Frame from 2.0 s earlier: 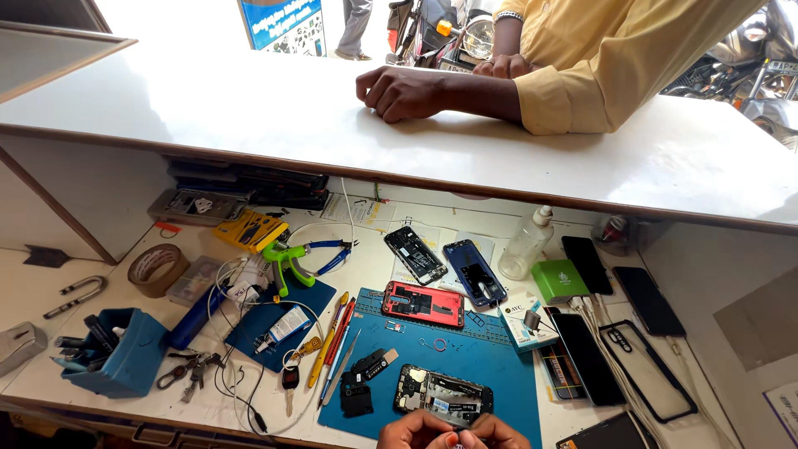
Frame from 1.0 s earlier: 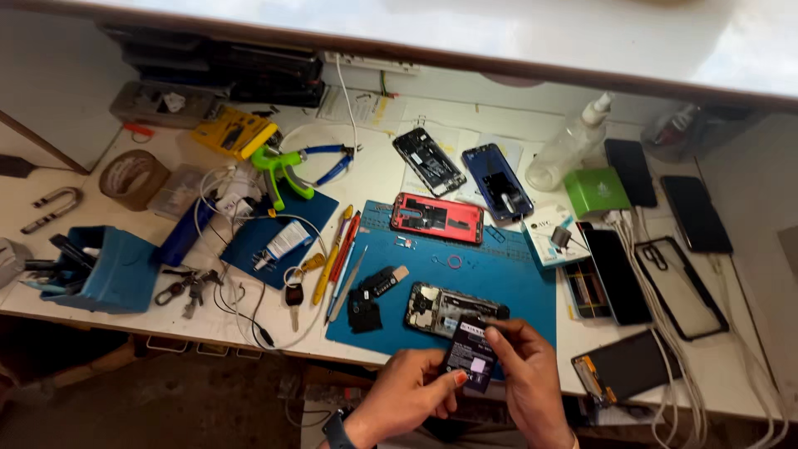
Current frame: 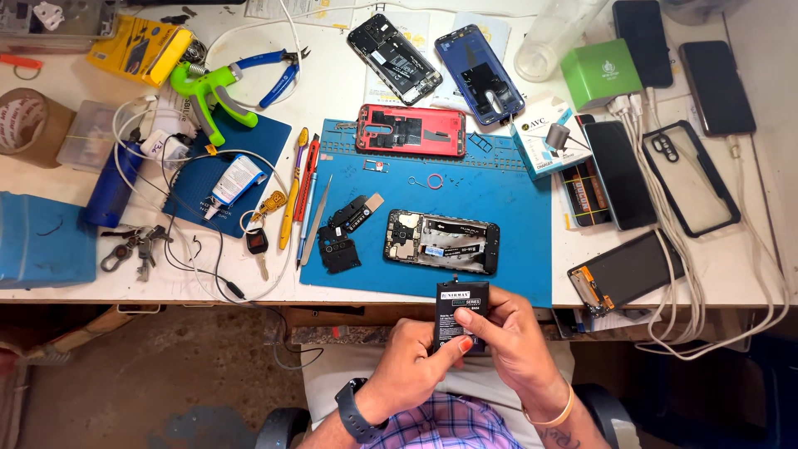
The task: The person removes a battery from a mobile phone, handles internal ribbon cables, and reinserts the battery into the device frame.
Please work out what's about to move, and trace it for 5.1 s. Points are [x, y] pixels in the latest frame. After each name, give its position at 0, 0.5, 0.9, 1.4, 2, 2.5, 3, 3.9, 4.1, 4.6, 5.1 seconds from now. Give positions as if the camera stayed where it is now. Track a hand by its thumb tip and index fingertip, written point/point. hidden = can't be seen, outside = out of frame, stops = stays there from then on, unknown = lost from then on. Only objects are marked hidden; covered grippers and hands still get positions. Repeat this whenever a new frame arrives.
black phone battery: [461, 317] [425, 303] [386, 231] [405, 219] [447, 236] [459, 245] [462, 245] [463, 250] [462, 250] [455, 244] [454, 243]
left hand: [469, 340]/[456, 361] [404, 302]/[402, 282] [371, 241]/[366, 213] [387, 224]/[385, 198] [425, 230]/[436, 213] [449, 266]/[452, 221] [448, 268]/[452, 223] [446, 289]/[450, 251] [433, 290]/[439, 272] [401, 276]/[406, 251] [398, 279]/[406, 250]
right hand: [461, 314]/[453, 305] [455, 307]/[467, 248] [474, 257]/[465, 212] [471, 253]/[475, 220] [496, 241]/[503, 233] [499, 237]/[503, 229] [506, 244]/[513, 239] [471, 283]/[474, 245] [471, 278]/[466, 243] [466, 270]/[450, 243] [441, 282]/[432, 255]

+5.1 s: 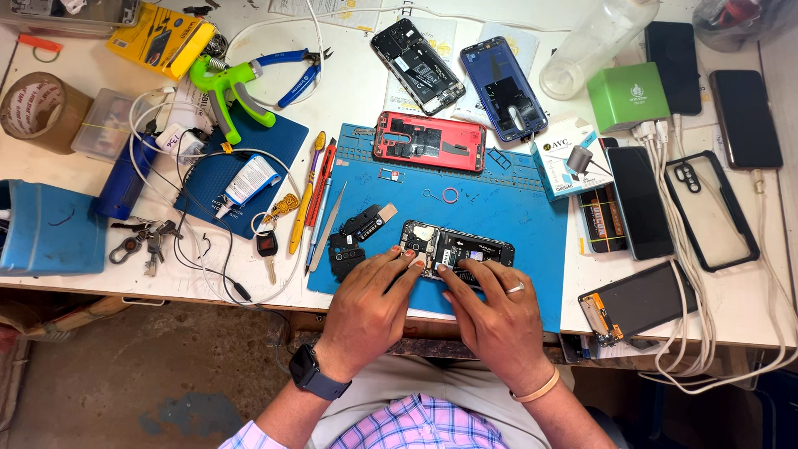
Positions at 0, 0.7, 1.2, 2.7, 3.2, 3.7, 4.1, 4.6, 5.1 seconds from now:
black phone battery: [466, 257] [467, 258] [467, 260] [463, 259] [454, 258] stops
left hand: [406, 289]/[417, 260] [409, 300]/[424, 266] [406, 304]/[423, 269] [419, 300]/[427, 267] [415, 300]/[424, 269] [411, 280]/[415, 260] [421, 263]/[425, 235] [419, 259]/[430, 234] [424, 265]/[434, 237]
right hand: [450, 295]/[443, 267] [450, 298]/[441, 271] [449, 301]/[441, 271] [449, 285]/[445, 247] [457, 273]/[439, 243] [455, 273]/[438, 243] [454, 271]/[437, 246] [454, 264]/[445, 244] [454, 263]/[446, 242]

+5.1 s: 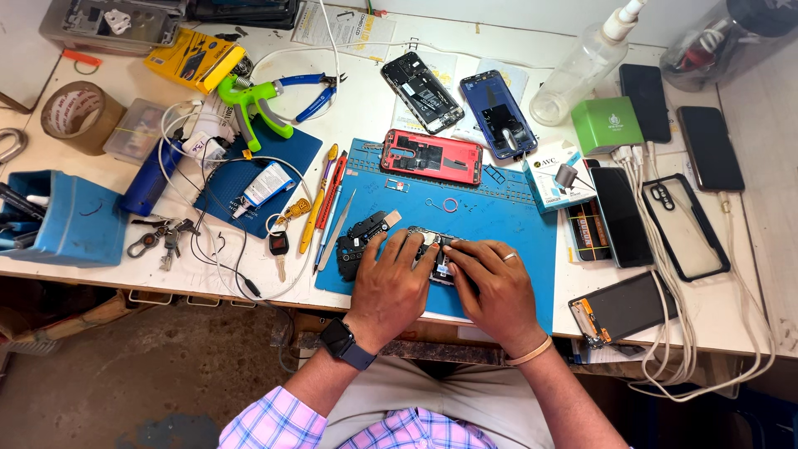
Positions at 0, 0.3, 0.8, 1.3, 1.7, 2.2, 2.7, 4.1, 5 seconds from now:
left hand: [424, 270]/[433, 244] [423, 271]/[432, 243] [417, 272]/[432, 245] [424, 270]/[433, 242] [436, 344]/[403, 355] [383, 407]/[338, 418] [385, 401]/[343, 419] [426, 276]/[428, 241] [411, 271]/[421, 246]

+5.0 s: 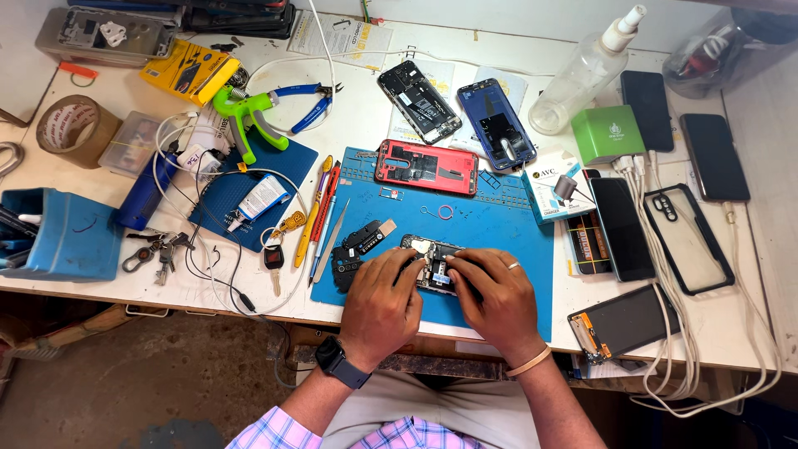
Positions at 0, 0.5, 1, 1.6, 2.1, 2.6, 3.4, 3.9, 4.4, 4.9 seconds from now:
black phone battery: [446, 269] [461, 270] [460, 271] [450, 271] [459, 271] [460, 268] [448, 269] [449, 273] [478, 266] [514, 264]
left hand: [411, 286]/[420, 260] [399, 277]/[408, 258] [402, 279]/[411, 260] [428, 288]/[432, 260] [420, 280]/[423, 254] [440, 277]/[438, 253] [427, 246]/[427, 266] [432, 247]/[429, 262] [416, 238]/[428, 241] [336, 280]/[352, 278]
right hand: [454, 273]/[450, 260] [466, 270]/[467, 248] [465, 268]/[461, 254] [452, 274]/[446, 255] [439, 295]/[450, 240] [450, 293]/[467, 267] [446, 297]/[459, 258] [443, 306]/[469, 295] [456, 293]/[487, 275] [466, 302]/[526, 217]

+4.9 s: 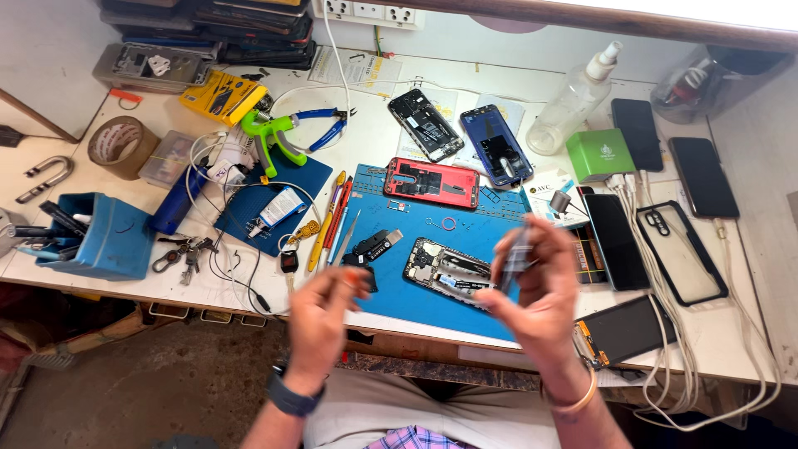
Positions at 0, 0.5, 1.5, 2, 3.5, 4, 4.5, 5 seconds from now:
black phone battery: [515, 259] [454, 326] [458, 313] [459, 317] [446, 306] [445, 318] [458, 325] [424, 322]
left hand: [353, 276]/[367, 276] [445, 297]/[447, 295] [450, 320]/[452, 305] [447, 325]/[449, 312] [430, 310]/[431, 303] [441, 297]/[445, 298] [454, 316]/[456, 316] [410, 312]/[422, 310]
right hand: [472, 294]/[526, 218] [464, 297]/[461, 298] [475, 320]/[485, 306] [471, 326]/[478, 312] [448, 313]/[450, 302] [469, 303]/[466, 297] [481, 311]/[480, 312] [476, 318]/[495, 281]

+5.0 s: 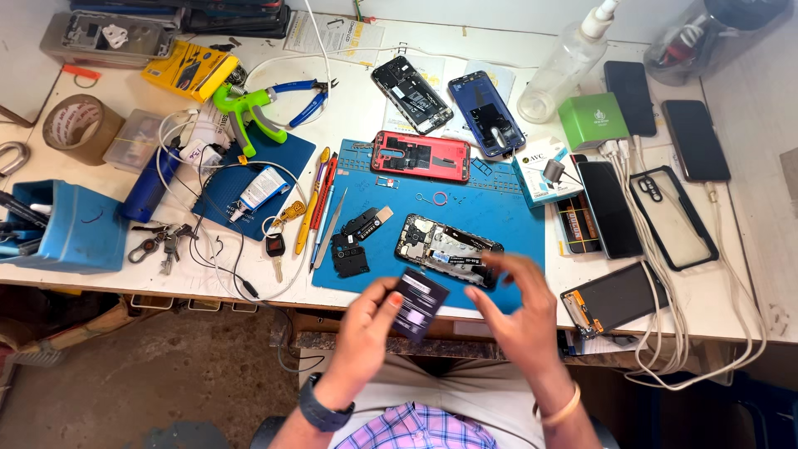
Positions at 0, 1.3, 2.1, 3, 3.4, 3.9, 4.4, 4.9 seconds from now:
black phone battery: [415, 304] [430, 270] [401, 275] [401, 275] [401, 275] [405, 265] [408, 260] [415, 268]
left hand: [400, 294]/[414, 292] [442, 220]/[422, 254] [452, 229]/[458, 254] [480, 251]/[474, 276] [448, 240]/[445, 272] [401, 283]/[403, 270] stops
right hand: [468, 297]/[487, 258] [432, 295]/[452, 237] [436, 302]/[460, 231] [477, 279]/[478, 237] [476, 273]/[479, 239] [454, 211]/[437, 252] [463, 223]/[441, 259] [511, 223]/[477, 261]

